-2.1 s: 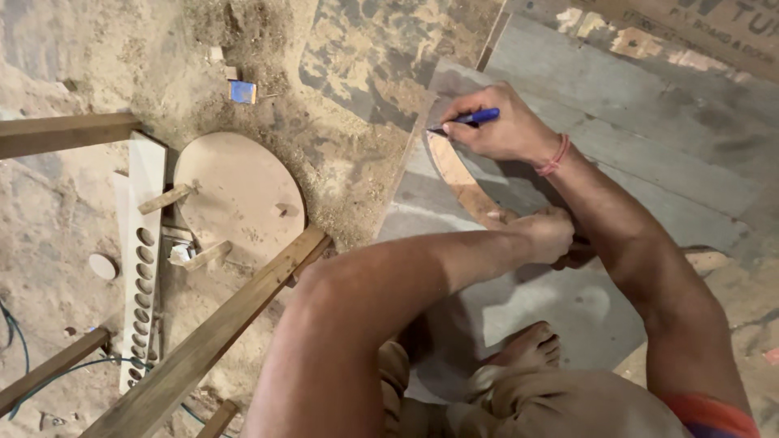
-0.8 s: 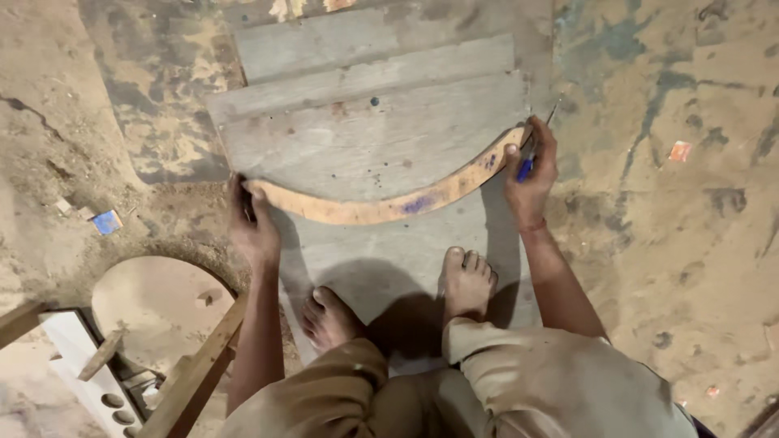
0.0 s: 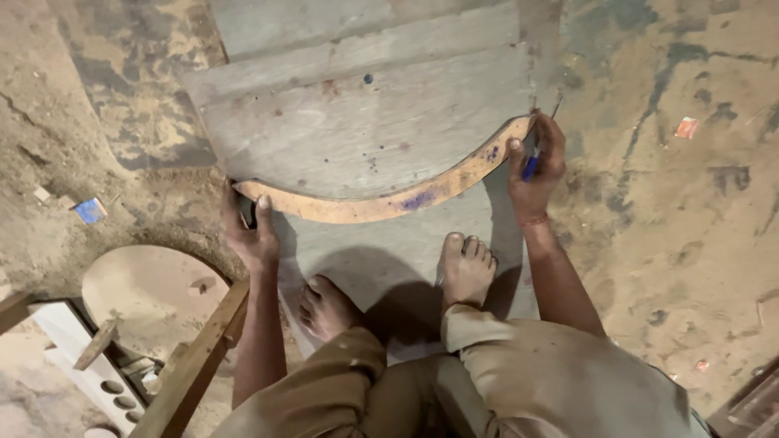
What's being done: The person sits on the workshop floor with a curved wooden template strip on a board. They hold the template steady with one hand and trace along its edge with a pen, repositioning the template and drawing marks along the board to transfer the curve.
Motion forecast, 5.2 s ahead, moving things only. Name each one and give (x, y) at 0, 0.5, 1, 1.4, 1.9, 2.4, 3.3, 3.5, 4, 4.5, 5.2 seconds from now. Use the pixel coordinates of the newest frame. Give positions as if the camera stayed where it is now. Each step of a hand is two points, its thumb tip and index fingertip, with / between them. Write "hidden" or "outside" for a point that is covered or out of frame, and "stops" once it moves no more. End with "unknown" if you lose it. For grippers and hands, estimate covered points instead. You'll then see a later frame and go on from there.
curved wooden template strip: (387, 207) (386, 204) (396, 198) (397, 196) (390, 200) (388, 200) (390, 197) (390, 198) (397, 194) stops
blue pen: (536, 151) (534, 152) (539, 147) (538, 147) (540, 150) (538, 152) (537, 150) (536, 151) (536, 151) (536, 154) (323, 137)
left hand: (262, 198)/(225, 182) (264, 195)/(229, 179) (269, 190)/(233, 173) (268, 182)/(233, 164) (264, 188)/(231, 169) (261, 186)/(228, 169) (263, 183)/(230, 168) (263, 183)/(231, 168) (283, 193)/(239, 177) (424, 237)/(395, 196) (429, 248)/(407, 208)
right hand: (515, 139)/(541, 115) (513, 138)/(540, 114) (518, 132)/(540, 111) (518, 132)/(538, 112) (521, 137)/(543, 117) (516, 137)/(540, 117) (514, 134)/(538, 114) (514, 135)/(537, 115) (516, 136)/(540, 113) (516, 138)/(538, 115) (298, 156)/(289, 148)

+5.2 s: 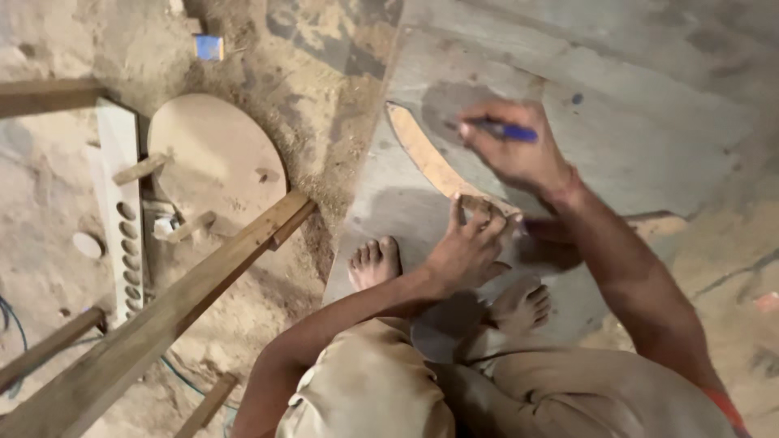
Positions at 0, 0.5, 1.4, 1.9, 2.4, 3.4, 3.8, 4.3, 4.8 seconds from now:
blue pen: (499, 129) (429, 92) (521, 203) (642, 216) (714, 198) (736, 287) (685, 282) (673, 287) (528, 280)
left hand: (502, 274)/(506, 228) (500, 272)/(513, 223) (496, 268)/(505, 221) (495, 269)/(509, 215) (494, 268)/(508, 216) (469, 225)/(499, 207) (464, 205)/(498, 204) (483, 199)/(523, 226) (507, 223)/(512, 220)
right hand: (464, 131)/(459, 117) (414, 101)/(406, 97) (505, 207)/(500, 198) (626, 227)/(615, 222) (673, 214)/(663, 209) (714, 259)/(720, 245) (682, 258)/(686, 244) (683, 253)/(685, 245) (530, 262)/(540, 252)

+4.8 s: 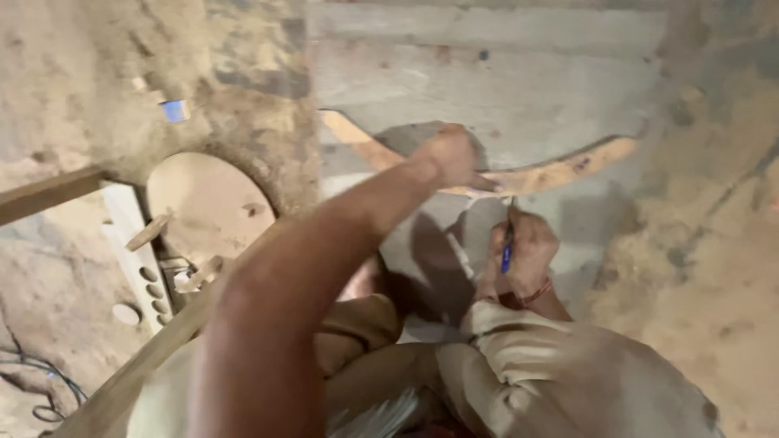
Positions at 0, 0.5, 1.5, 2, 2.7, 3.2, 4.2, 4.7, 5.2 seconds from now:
curved wooden template strip: (477, 185) (491, 177) (475, 179) (462, 178) (457, 179) (451, 211) (459, 209) (461, 207) (453, 208)
blue pen: (508, 241) (344, 186) (522, 245) (668, 183) (627, 176) (608, 219) (610, 216) stops
left hand: (474, 191)/(482, 188) (513, 176)/(492, 150) (501, 186)/(468, 162) (478, 175)/(481, 176) (352, 113)/(324, 68) (355, 163)/(316, 131) (360, 173)/(319, 140) stops
right hand: (504, 223)/(511, 210) (337, 160)/(328, 144) (505, 221)/(502, 218) (634, 171)/(626, 165) (611, 150)/(647, 132) (598, 189)/(627, 176) stops

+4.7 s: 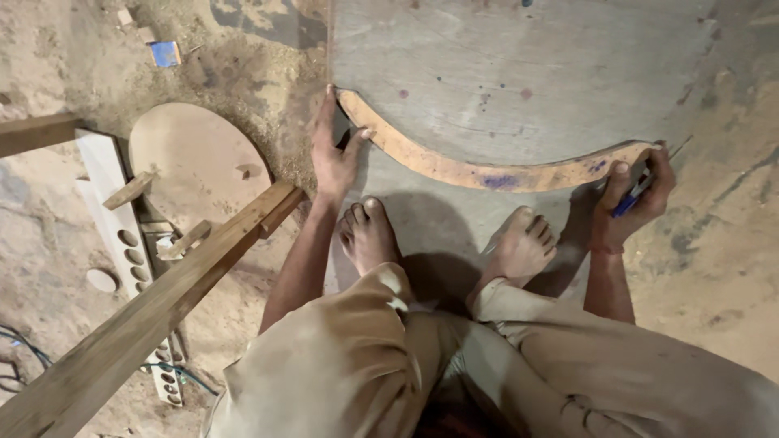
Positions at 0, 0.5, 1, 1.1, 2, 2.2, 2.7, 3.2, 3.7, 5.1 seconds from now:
blue pen: (637, 192) (638, 194) (634, 196) (634, 194) (636, 192) (635, 192) (635, 193) (604, 208) (387, 67) (606, 157)
left hand: (368, 133)/(329, 90) (367, 132)/(326, 93) (367, 133)/(324, 93) (366, 131)/(325, 93) (369, 131)/(334, 92) (363, 129)/(332, 94) (475, 223)/(472, 179) (472, 224)/(477, 179) (472, 218)/(483, 180) (464, 221)/(475, 181)
right hand: (624, 165)/(655, 151) (624, 168)/(656, 152) (622, 167)/(653, 152) (622, 168)/(651, 154) (622, 167)/(652, 154) (621, 166)/(652, 152) (621, 166)/(654, 153) (588, 164)/(604, 140) (363, 82)/(361, 74) (595, 168)/(588, 163)

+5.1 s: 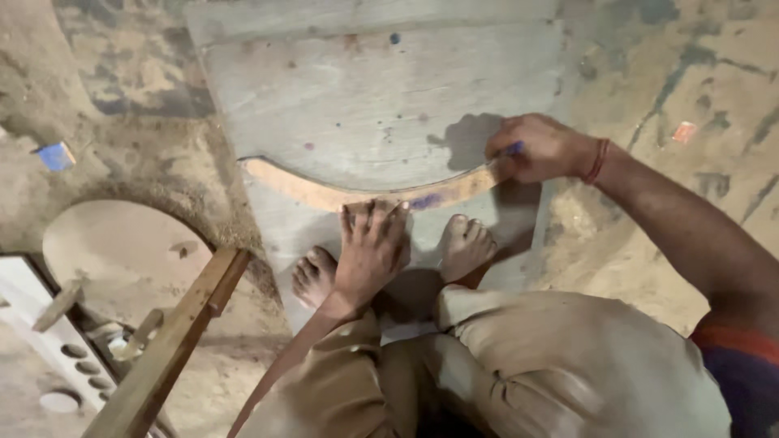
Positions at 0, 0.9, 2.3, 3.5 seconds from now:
curved wooden template strip: (396, 200) (398, 201) (403, 201) (427, 186)
blue pen: (509, 152) (560, 103) (572, 182) (257, 215)
left hand: (404, 243)/(402, 204) (397, 249)/(403, 203) (377, 177)/(431, 197) (422, 182)/(426, 181)
right hand: (502, 164)/(496, 161) (542, 127)/(533, 127) (555, 159)/(558, 157) (249, 180)/(241, 169)

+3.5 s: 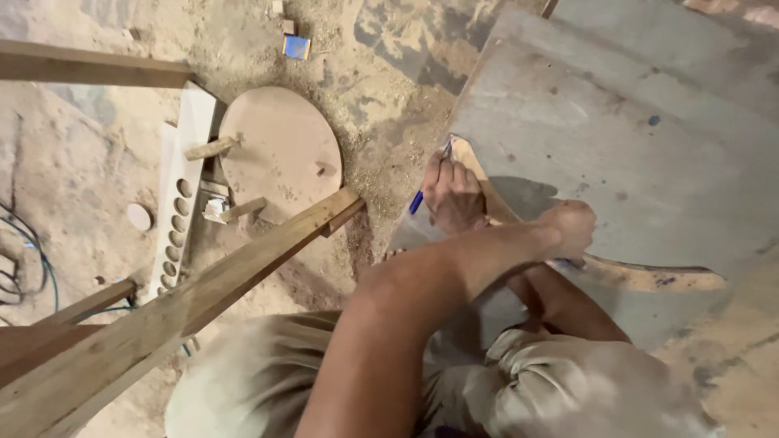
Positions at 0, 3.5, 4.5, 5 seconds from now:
curved wooden template strip: (560, 258) hidden (559, 271) (547, 285)
blue pen: (425, 189) hidden (710, 349) (691, 356)
left hand: (559, 252)/(560, 252) (407, 336)/(411, 330) (463, 187)/(447, 143) (453, 207)/(432, 170)

